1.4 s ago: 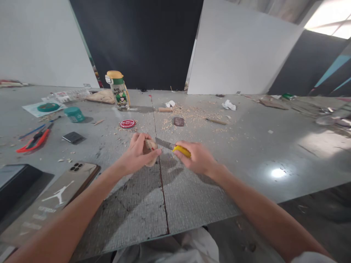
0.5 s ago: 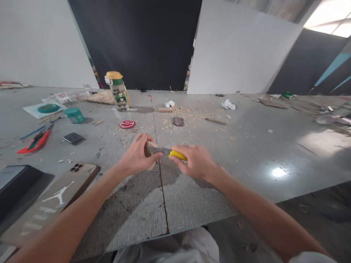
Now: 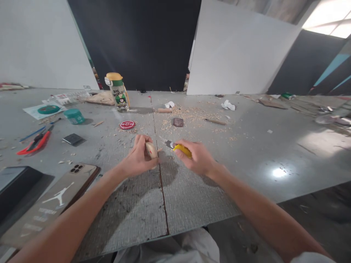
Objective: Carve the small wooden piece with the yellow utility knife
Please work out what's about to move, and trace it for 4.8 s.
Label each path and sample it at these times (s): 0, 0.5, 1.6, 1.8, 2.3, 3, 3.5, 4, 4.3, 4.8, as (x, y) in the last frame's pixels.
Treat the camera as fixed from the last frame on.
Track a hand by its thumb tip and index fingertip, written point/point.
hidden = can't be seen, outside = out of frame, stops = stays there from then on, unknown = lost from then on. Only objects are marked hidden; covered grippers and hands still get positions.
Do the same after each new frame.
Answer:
yellow utility knife: (178, 148) (173, 158) (174, 155) (172, 157) (170, 157) (173, 158) (173, 160) (173, 161) (173, 161) (174, 158)
left hand: (160, 158)/(152, 144) (160, 164)/(157, 149) (151, 159)/(156, 146) (152, 159)/(155, 145) (153, 157)/(155, 141) (154, 157)/(151, 140) (153, 160)/(152, 143) stops
right hand: (176, 152)/(174, 149) (172, 162)/(171, 159) (172, 160)/(170, 157) (170, 162)/(169, 159) (168, 161)/(167, 157) (171, 164)/(169, 160) (171, 165)/(169, 161) (170, 167)/(169, 162) (171, 167)/(169, 162) (172, 163)/(171, 158)

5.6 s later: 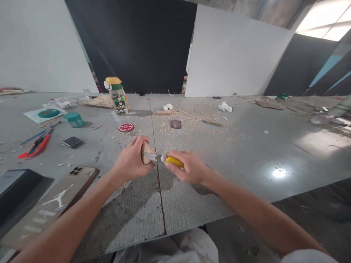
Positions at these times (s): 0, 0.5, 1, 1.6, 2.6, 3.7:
yellow utility knife: (170, 160) (168, 162) (170, 157) (164, 157) (171, 143) (163, 157)
right hand: (167, 165)/(166, 161) (166, 167)/(165, 162) (169, 160)/(169, 155) (159, 163)/(163, 157) (166, 145)/(168, 144) (159, 163)/(161, 159)

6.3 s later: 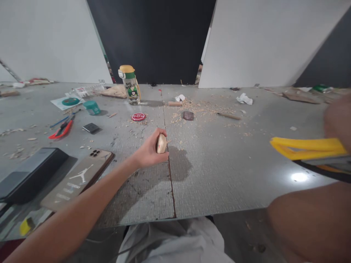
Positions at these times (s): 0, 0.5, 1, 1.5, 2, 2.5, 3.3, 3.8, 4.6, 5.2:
small painted wooden piece: (161, 144) (162, 144) (161, 142) (158, 140) (160, 142) (159, 141) (156, 140) (158, 139) (154, 135) (152, 136)
yellow utility knife: hidden hidden (216, 117) (178, 146) (178, 147) (178, 146) (181, 144) (178, 147) (181, 138) (174, 140)
left hand: (170, 155)/(167, 139) (170, 155)/(166, 139) (168, 154)/(166, 139) (166, 151)/(163, 140) (165, 152)/(164, 141) (164, 150)/(163, 141) (162, 149)/(162, 138) (161, 147)/(159, 136) (161, 144)/(159, 130) (161, 141)/(159, 124)

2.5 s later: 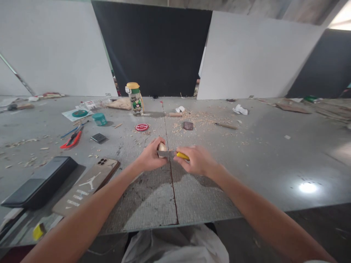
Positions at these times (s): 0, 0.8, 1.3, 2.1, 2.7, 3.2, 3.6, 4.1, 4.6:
small painted wooden piece: (162, 150) (160, 149) (161, 148) (157, 144) (156, 145) (160, 146) (161, 146) (157, 145) (161, 145)
yellow utility knife: (179, 155) (182, 153) (179, 155) (182, 147) (175, 149) (174, 151) (174, 152) (187, 138) (174, 153)
left hand: (166, 159)/(165, 150) (165, 157)/(164, 147) (163, 156)/(162, 146) (163, 153)/(162, 140) (164, 149)/(162, 134) (169, 156)/(170, 140) (168, 157)/(169, 143) (162, 155)/(166, 141) (164, 155)/(167, 142)
right hand: (175, 158)/(179, 158) (177, 155)/(181, 157) (174, 158)/(179, 158) (178, 149)/(182, 153) (169, 151)/(174, 155) (168, 153)/(171, 153) (168, 154)/(170, 153) (182, 138)/(187, 143) (168, 154)/(173, 157)

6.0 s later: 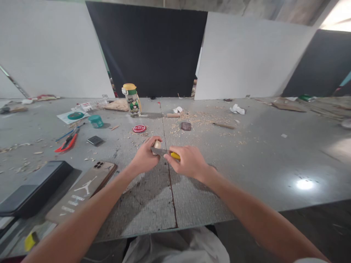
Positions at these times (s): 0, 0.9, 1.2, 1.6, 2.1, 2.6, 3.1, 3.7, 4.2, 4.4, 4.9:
small painted wooden piece: (157, 147) (155, 147) (149, 142) (155, 148) (155, 148) (156, 149) (157, 149) (155, 147) (154, 151) (152, 163) (143, 175)
yellow utility knife: (172, 154) (174, 149) (188, 136) (177, 149) (176, 151) (176, 152) (177, 152) (176, 151) (182, 143) (181, 142) (176, 148)
left hand: (157, 155)/(162, 144) (159, 153)/(160, 144) (155, 146)/(155, 139) (168, 151)/(162, 140) (167, 149)/(162, 141) (167, 152)/(162, 143) (168, 152)/(163, 145) (168, 149)/(161, 144) (163, 143)/(163, 144) (149, 136)/(168, 156) (114, 147)/(169, 152)
right hand: (166, 156)/(172, 159) (172, 148)/(178, 152) (184, 135)/(188, 143) (171, 150)/(176, 157) (170, 153)/(177, 157) (171, 154)/(179, 160) (172, 154)/(181, 159) (170, 152)/(178, 157) (175, 142)/(184, 151) (174, 143)/(182, 151) (171, 149)/(176, 155)

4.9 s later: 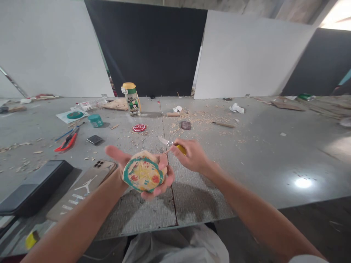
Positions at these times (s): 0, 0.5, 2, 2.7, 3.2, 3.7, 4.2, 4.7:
small painted wooden piece: (144, 172) (144, 177) (160, 148) (158, 148) (160, 150) (158, 151) (159, 147) (158, 148)
yellow utility knife: (177, 146) (177, 147) (174, 152) hidden hidden (231, 230) (170, 142) (170, 149)
left hand: (114, 145)/(169, 150) (99, 152)/(174, 142) (166, 162)/(164, 142) (164, 161)/(165, 141) (164, 163)/(167, 144) (163, 161)/(166, 142) (165, 156)/(169, 140) (167, 157)/(168, 141)

